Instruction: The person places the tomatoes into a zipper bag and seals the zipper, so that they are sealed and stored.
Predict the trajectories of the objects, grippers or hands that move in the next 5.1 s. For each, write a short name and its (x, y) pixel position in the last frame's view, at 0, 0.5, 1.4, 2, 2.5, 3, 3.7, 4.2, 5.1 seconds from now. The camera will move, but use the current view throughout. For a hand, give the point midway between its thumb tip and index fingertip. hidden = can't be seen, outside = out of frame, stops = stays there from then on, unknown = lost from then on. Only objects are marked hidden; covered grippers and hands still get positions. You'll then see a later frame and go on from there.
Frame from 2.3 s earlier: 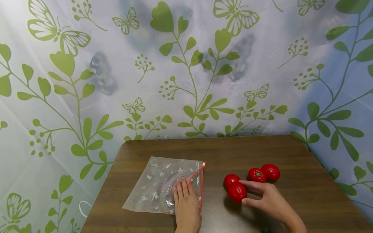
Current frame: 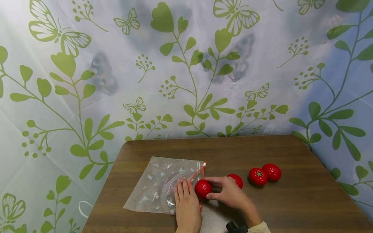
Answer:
red tomato: (203, 189) (200, 191) (198, 190) (195, 188) (191, 188) (189, 188) (171, 187) stops
right hand: (207, 188) (204, 190) (203, 190) (199, 189) (197, 190) (197, 190) (195, 190) (204, 189) (231, 183)

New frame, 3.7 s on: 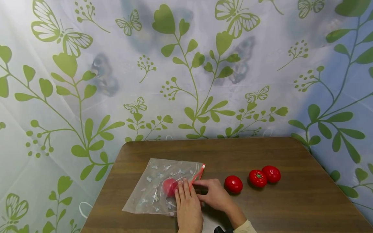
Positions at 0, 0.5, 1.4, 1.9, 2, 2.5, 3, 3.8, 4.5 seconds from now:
right hand: (195, 191) (204, 190) (231, 185) (241, 183) (242, 183) (246, 183) (245, 183) (240, 183) (239, 184)

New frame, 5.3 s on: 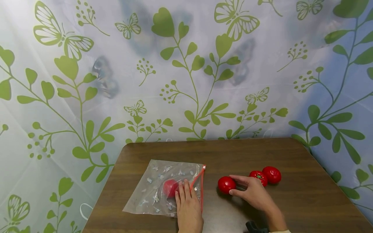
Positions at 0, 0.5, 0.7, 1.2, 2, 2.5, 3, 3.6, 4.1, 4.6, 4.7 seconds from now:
red tomato: (227, 185) (216, 184) (212, 183) (205, 184) (201, 186) (200, 185) (198, 185) (196, 185) (194, 186) (191, 188) (189, 189)
left hand: (197, 201) (197, 200) (197, 200) (197, 200) (198, 197) stops
right hand: (232, 185) (221, 182) (217, 182) (209, 184) (204, 185) (203, 185) (201, 185) (199, 184) (198, 185) (196, 185) (195, 187)

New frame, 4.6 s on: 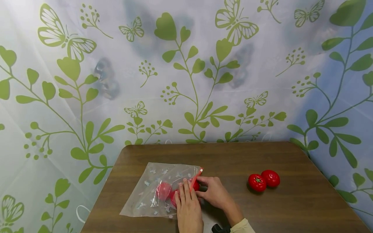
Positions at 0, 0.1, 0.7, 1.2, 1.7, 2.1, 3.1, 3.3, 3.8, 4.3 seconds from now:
red tomato: (190, 189) (188, 190) (171, 206) stops
right hand: (195, 187) (194, 188) (191, 193) (194, 190) (210, 190) (231, 190) (278, 191) (282, 189) (286, 184) (283, 180)

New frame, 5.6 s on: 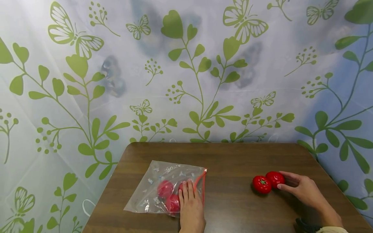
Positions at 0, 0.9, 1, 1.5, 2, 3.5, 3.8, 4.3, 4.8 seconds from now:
red tomato: (276, 180) (283, 181) (282, 181) (268, 183) (254, 186) (221, 183) (214, 186) (207, 190) (203, 193)
right hand: (282, 180) (292, 182) (290, 182) (275, 184) (260, 187) (226, 182) (219, 185) (211, 189) (206, 192)

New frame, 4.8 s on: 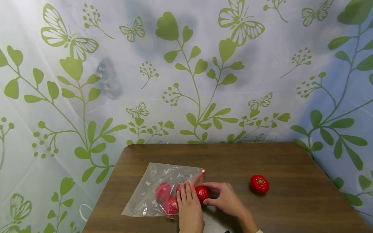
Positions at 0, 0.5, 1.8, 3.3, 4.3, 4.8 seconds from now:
red tomato: (201, 195) (198, 195) (178, 184) stops
right hand: (204, 194) (202, 195) (194, 196) (240, 184) (269, 187) (276, 187)

